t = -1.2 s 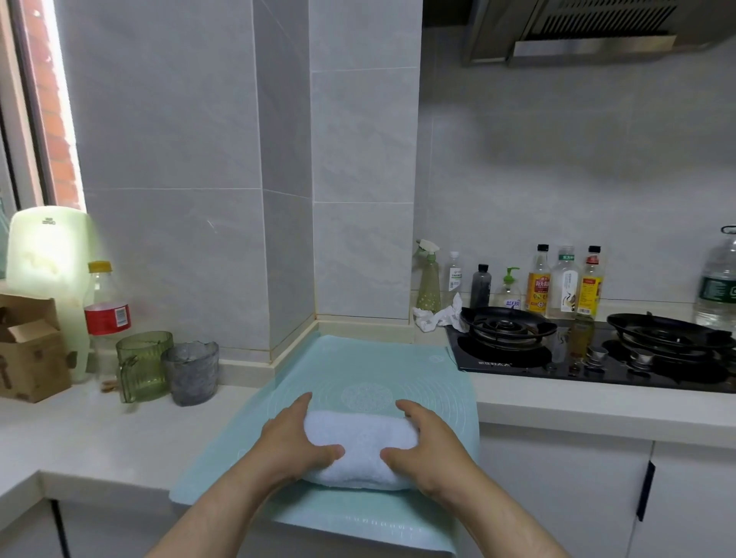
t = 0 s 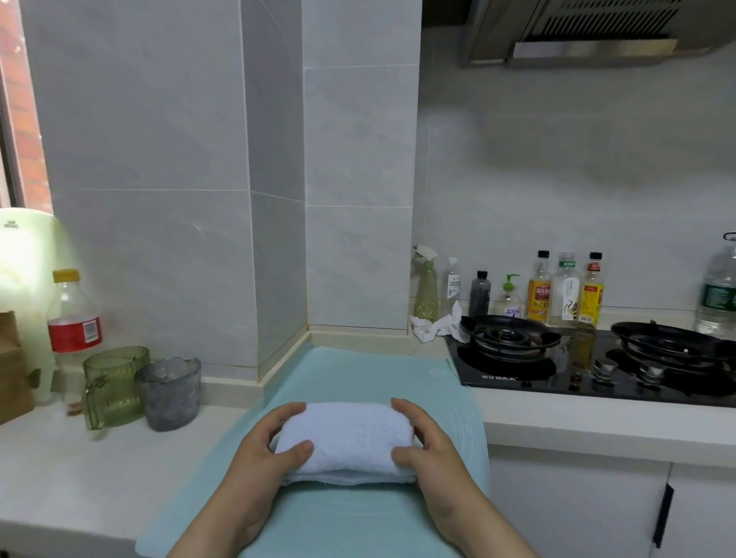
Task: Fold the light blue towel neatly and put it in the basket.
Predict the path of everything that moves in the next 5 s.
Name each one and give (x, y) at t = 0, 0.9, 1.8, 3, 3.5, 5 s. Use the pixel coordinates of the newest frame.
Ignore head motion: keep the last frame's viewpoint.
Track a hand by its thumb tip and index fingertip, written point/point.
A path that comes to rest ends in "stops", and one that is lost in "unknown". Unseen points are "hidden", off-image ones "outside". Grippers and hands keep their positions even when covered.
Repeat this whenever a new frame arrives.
folded light blue towel: (346, 442) (347, 439) (347, 434) (725, 183) outside outside
left hand: (326, 461)/(313, 408) (305, 455)/(308, 416) (305, 445)/(298, 421) (708, 163)/(634, 185) outside outside
right hand: (396, 467)/(382, 408) (395, 459)/(391, 413) (398, 455)/(391, 406) outside outside outside

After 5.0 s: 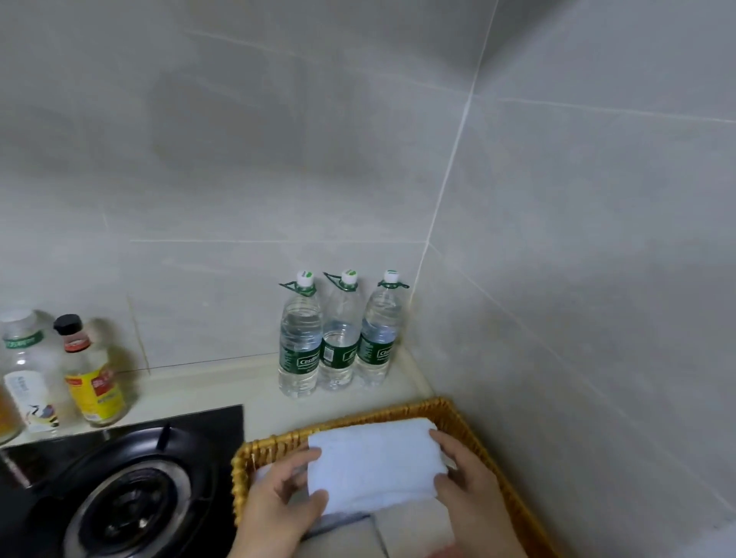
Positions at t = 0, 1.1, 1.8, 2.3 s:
folded light blue towel: (375, 465) (413, 449) (407, 458) (405, 460)
left hand: (323, 500)/(324, 462) (404, 470)/(390, 434) (352, 486)/(300, 502) (347, 477)/(292, 490)
right hand: (436, 479)/(422, 436) (449, 446)/(432, 437) (381, 454)/(422, 447) (368, 475)/(420, 436)

